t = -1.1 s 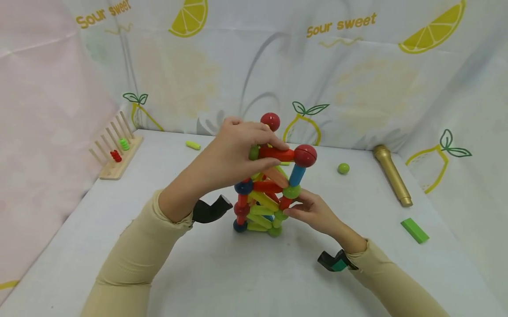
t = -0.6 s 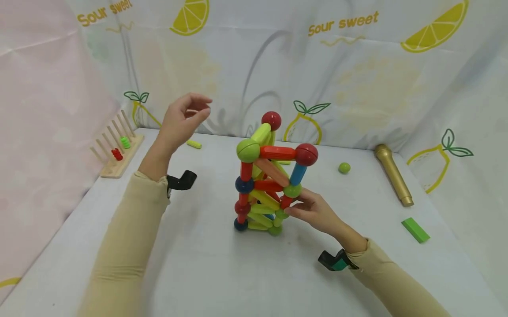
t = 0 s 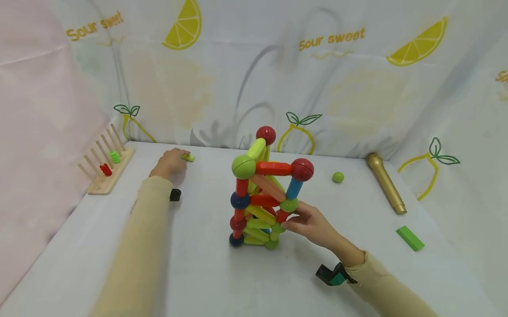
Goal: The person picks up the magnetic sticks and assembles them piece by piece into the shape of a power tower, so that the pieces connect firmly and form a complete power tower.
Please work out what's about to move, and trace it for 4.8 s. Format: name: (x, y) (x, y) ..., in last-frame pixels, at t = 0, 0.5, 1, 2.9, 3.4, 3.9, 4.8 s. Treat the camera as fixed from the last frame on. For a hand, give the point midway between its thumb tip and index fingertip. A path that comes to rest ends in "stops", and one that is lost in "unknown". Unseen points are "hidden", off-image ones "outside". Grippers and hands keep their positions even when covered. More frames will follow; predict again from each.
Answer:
short lime-green magnetic stick: (189, 158) (198, 140) (280, 133) (282, 149) stops
long lime-green magnetic stick: (280, 174) (280, 174) (280, 174) (280, 174) hidden hidden (302, 124)
left hand: (180, 159) (194, 141) (276, 136) (242, 187) (245, 201) stops

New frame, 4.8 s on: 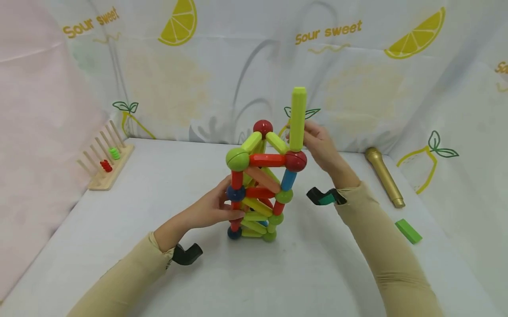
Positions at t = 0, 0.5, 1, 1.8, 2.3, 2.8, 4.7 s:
long orange magnetic stick: hidden hidden (279, 112) (265, 99) stops
long yellow magnetic stick: hidden hidden hidden hidden hidden (324, 113) (240, 120)
left hand: (241, 195) (241, 196) (242, 196) (241, 196) (241, 197) (241, 196) (232, 172)

